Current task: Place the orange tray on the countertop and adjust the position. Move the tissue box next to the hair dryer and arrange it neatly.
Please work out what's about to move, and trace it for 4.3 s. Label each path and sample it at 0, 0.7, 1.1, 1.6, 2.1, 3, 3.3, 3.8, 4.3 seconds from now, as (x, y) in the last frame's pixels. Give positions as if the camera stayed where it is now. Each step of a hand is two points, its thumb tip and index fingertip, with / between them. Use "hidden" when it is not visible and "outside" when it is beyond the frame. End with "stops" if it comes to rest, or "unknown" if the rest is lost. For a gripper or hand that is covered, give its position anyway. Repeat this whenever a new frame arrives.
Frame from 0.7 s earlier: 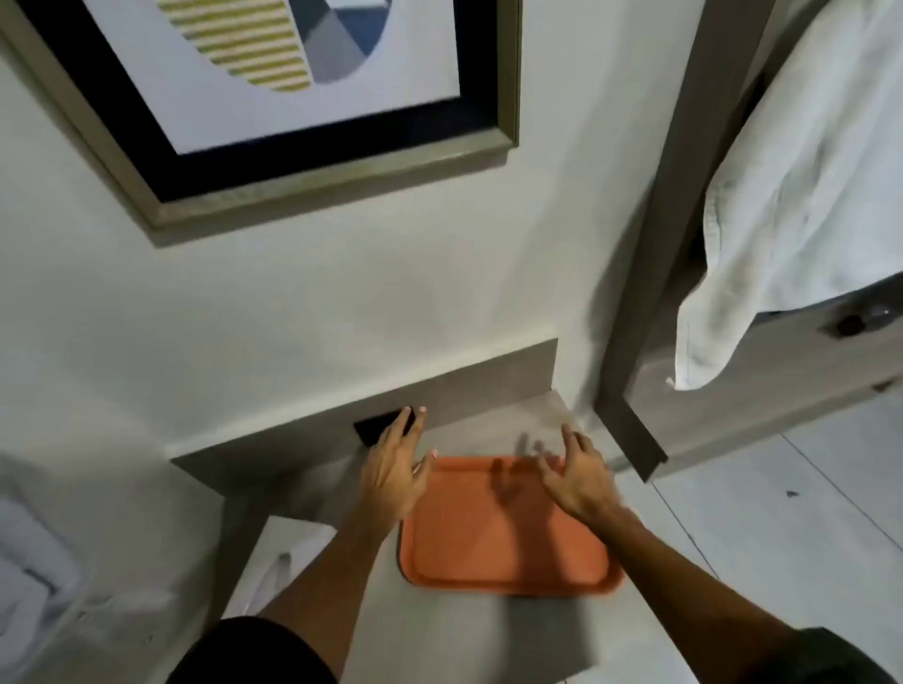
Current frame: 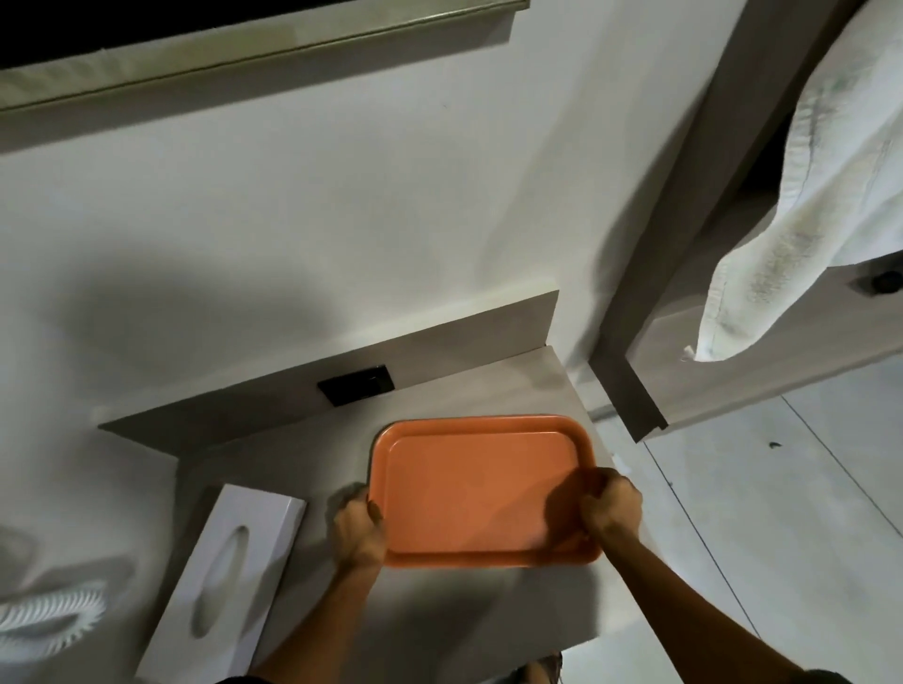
orange plastic tray: (484, 491) (436, 462) (434, 459) (428, 442) stops
white tissue box: (223, 581) (223, 581) (223, 581) (223, 581) (223, 581) (172, 589) (169, 571) (163, 510) (165, 501)
left hand: (369, 511)/(374, 505) (335, 515)/(326, 506) (431, 582)/(405, 532) (421, 562)/(399, 513) (385, 564)/(366, 522) (252, 615)/(180, 580) (249, 591)/(175, 568) (241, 531)/(166, 523) (240, 520)/(166, 520)
right hand: (591, 497)/(591, 480) (538, 430)/(535, 418) (491, 559)/(477, 505) (468, 548)/(468, 489) (425, 551)/(417, 491) (297, 638)/(289, 574) (308, 640)/(303, 575) (299, 633)/(296, 569) (298, 633)/(294, 570)

